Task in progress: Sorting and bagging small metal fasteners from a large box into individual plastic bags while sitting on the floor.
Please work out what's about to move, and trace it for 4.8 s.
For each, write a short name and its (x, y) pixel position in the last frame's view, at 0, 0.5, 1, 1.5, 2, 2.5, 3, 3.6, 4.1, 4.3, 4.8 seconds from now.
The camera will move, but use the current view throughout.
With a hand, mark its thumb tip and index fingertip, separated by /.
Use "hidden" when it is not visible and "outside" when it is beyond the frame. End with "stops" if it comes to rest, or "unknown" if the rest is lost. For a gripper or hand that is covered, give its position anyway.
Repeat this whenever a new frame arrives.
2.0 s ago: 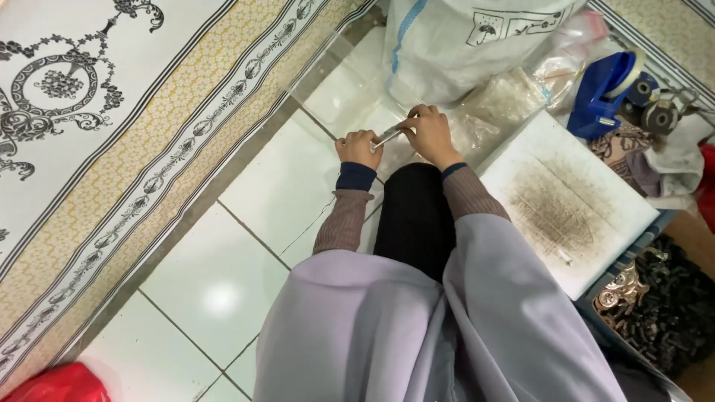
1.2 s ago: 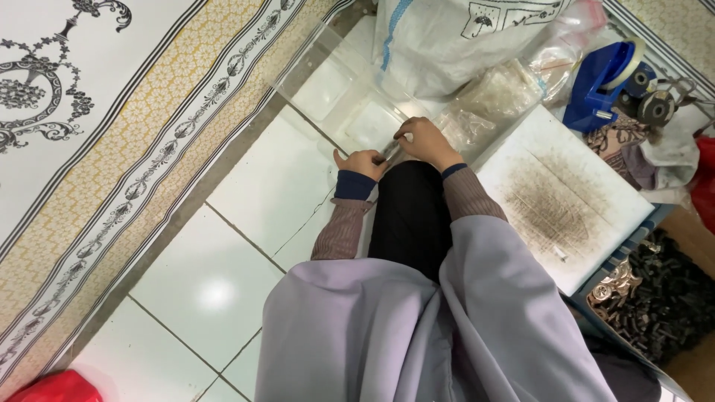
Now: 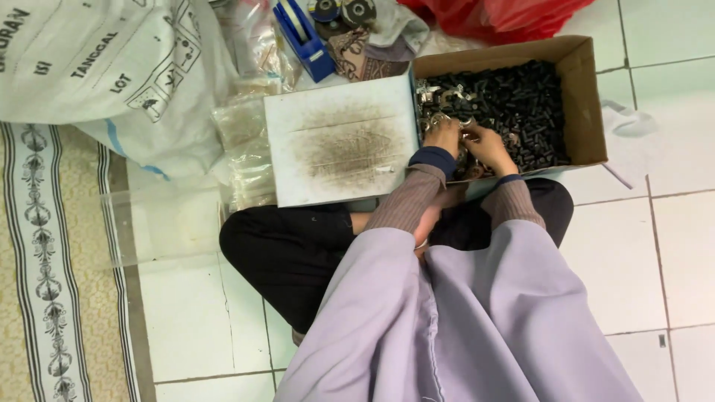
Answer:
round silver metal fastener: hidden hidden hidden (466, 127) (451, 129) (348, 145) (347, 143) stops
round silver metal fastener: hidden hidden hidden hidden hidden hidden hidden hidden (459, 121) (416, 130) (352, 144)
left hand: (449, 140)/(454, 124) (442, 139)/(449, 135) (463, 129)/(461, 121) (463, 126)/(466, 114) (449, 128)/(447, 122) (342, 150)/(335, 141) (366, 140)/(352, 127) (443, 132)/(441, 135) (458, 126)/(453, 115) (409, 131)/(408, 125) (346, 156)/(332, 146)
right hand: (464, 141)/(464, 131) (460, 151)/(466, 133) (459, 134)/(461, 124) (477, 123)/(478, 121) (457, 128)/(457, 125) (345, 144)/(346, 136) (386, 128)/(385, 121) (451, 140)/(456, 120) (468, 125)/(469, 111) (426, 122)/(424, 110) (350, 160)/(349, 137)

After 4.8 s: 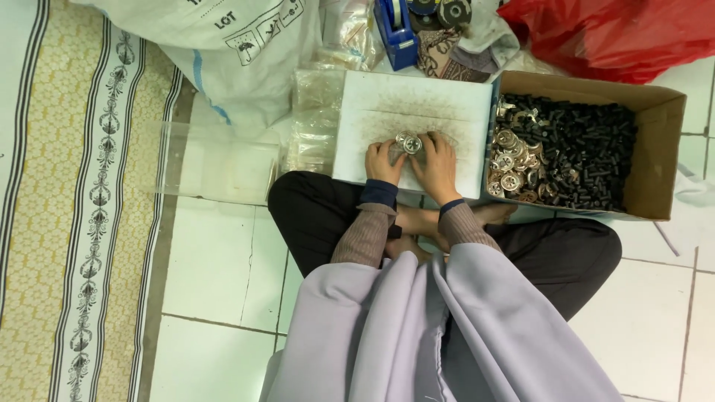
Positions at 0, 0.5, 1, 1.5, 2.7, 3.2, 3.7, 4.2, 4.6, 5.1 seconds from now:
round silver metal fastener: hidden hidden hidden hidden (542, 133) (485, 140) (414, 137) (412, 130) stops
left hand: (405, 154)/(394, 141) (461, 144)/(460, 130) (505, 157)/(504, 161) (526, 150)/(532, 143) (538, 136)/(530, 136) (480, 144)/(475, 138) (415, 143)/(402, 130) (516, 168)/(518, 157) (505, 163)/(504, 157) (535, 154)/(537, 141)
right hand: (411, 158)/(418, 135) (491, 141)/(509, 119) (508, 166)/(523, 155) (526, 159)/(533, 152) (541, 145)/(562, 124) (493, 143)/(498, 131) (422, 146)/(428, 124) (529, 150)/(538, 145) (517, 170)/(524, 155) (538, 157)/(545, 150)

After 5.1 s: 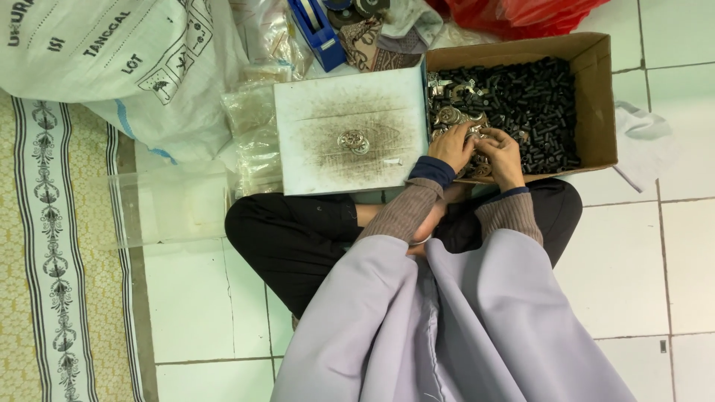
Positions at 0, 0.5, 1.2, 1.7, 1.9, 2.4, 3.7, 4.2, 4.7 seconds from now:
round silver metal fastener: (475, 133) (441, 144) (356, 158) (351, 153) (351, 153) (351, 153) hidden hidden hidden
round silver metal fastener: hidden hidden hidden hidden hidden (467, 134) (361, 153) (367, 154) (351, 151)
left hand: (472, 136)/(472, 122) (438, 148)/(432, 145) (353, 178)/(351, 166) (451, 135)/(453, 124) (449, 136)/(451, 137) (459, 133)/(463, 125) (361, 163)/(351, 155) (373, 154)/(367, 144) (459, 146)/(460, 139)
right hand: (475, 139)/(481, 130) (445, 148)/(449, 137) (363, 167)/(357, 168) (463, 129)/(468, 117) (457, 153)/(461, 143) (469, 135)/(471, 130) (365, 158)/(365, 152) (406, 143)/(406, 136) (463, 145)/(468, 136)

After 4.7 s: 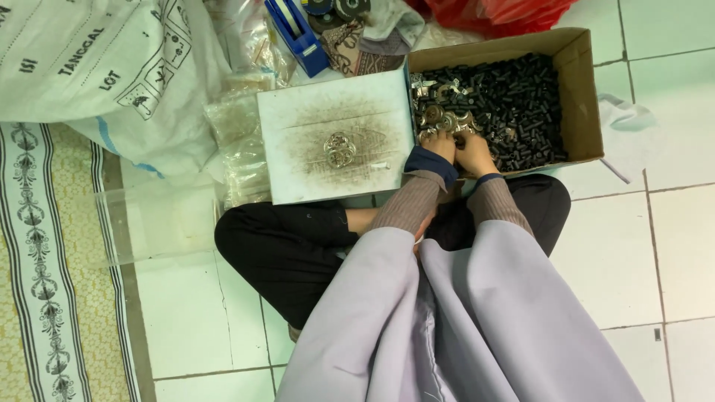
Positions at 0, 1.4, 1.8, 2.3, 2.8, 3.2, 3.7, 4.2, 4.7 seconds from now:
round bronze metal fastener: hidden (374, 159) (338, 160) stops
round silver metal fastener: hidden hidden hidden hidden hidden hidden hidden (452, 131) (408, 150)
left hand: (446, 146)/(446, 139) (369, 168)/(372, 159) (343, 170)/(331, 150) (335, 163)/(333, 157) (353, 152)/(347, 144) (449, 143)/(453, 133) (436, 143)/(437, 154) (450, 134)/(446, 126) (403, 149)/(401, 141)
right hand: (449, 145)/(455, 135) (377, 156)/(373, 149) (335, 161)/(329, 150) (339, 169)/(332, 157) (404, 136)/(403, 127) (451, 147)/(453, 137) (450, 147)/(442, 142) (457, 134)/(454, 130) (414, 150)/(414, 142)

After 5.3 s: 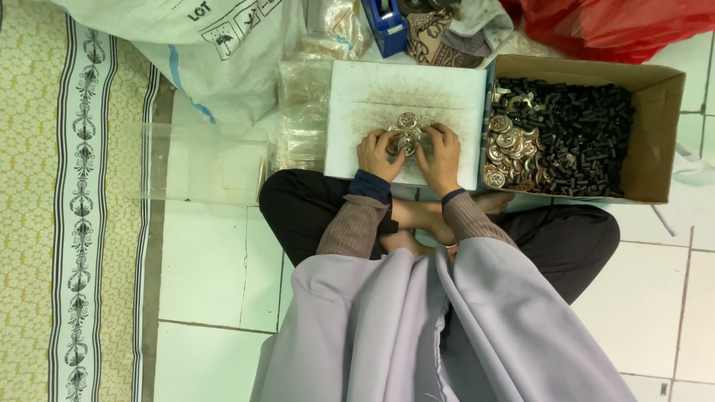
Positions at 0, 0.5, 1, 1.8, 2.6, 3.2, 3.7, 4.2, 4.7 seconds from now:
round rose-gold metal fastener: hidden hidden hidden hidden (440, 128) (390, 138) (387, 136) (385, 135) (382, 133)
round silver metal fastener: hidden hidden hidden (529, 138) (480, 124) (440, 138) (394, 124) (386, 118) (384, 112)
left hand: (406, 148)/(398, 132) (523, 142)/(531, 128) (489, 145)/(486, 152) (507, 132)/(503, 139) (434, 133)/(429, 130) (389, 146)/(373, 128) (392, 120)/(387, 116) (384, 115)/(380, 114) (500, 127)/(500, 113)
right hand: (418, 142)/(423, 128) (527, 136)/(529, 125) (500, 157)/(509, 142) (517, 134)/(517, 127) (490, 118)/(486, 116) (444, 130)/(441, 128) (402, 122)/(404, 117) (394, 118)/(397, 111) (514, 107)/(518, 98)

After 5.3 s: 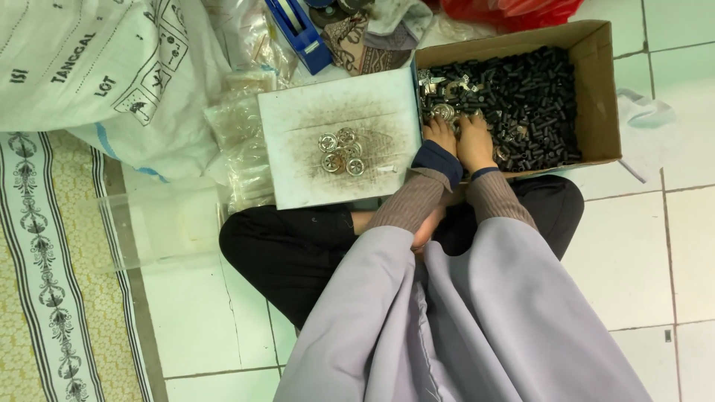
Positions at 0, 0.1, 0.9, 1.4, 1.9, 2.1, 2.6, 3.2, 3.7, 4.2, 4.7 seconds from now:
round silver metal fastener: hidden hidden (474, 120) (471, 134) (467, 137) (471, 138) (476, 157) (466, 172) (463, 173) (451, 161) (440, 159)
round brass-toned metal fastener: hidden hidden hidden hidden (481, 133) (483, 135) (480, 156) (470, 172) (466, 173) (499, 154) (444, 159)
left hand: (449, 132)/(444, 123) (448, 128)/(446, 122) (474, 124)/(471, 111) (476, 144)/(476, 117) (480, 142)/(484, 115) (486, 144)/(487, 122) (473, 171)/(472, 140) (465, 183)/(465, 151) (462, 184)/(462, 152) (442, 160)/(454, 147) (442, 162)/(436, 147)
right hand: (462, 135)/(462, 119) (463, 131)/(460, 118) (480, 128)/(487, 117) (485, 132)/(484, 121) (489, 132)/(484, 125) (496, 133)/(486, 127) (474, 172)/(482, 142) (467, 187)/(471, 157) (465, 188)/(464, 161) (512, 155)/(502, 133) (450, 169)/(451, 150)

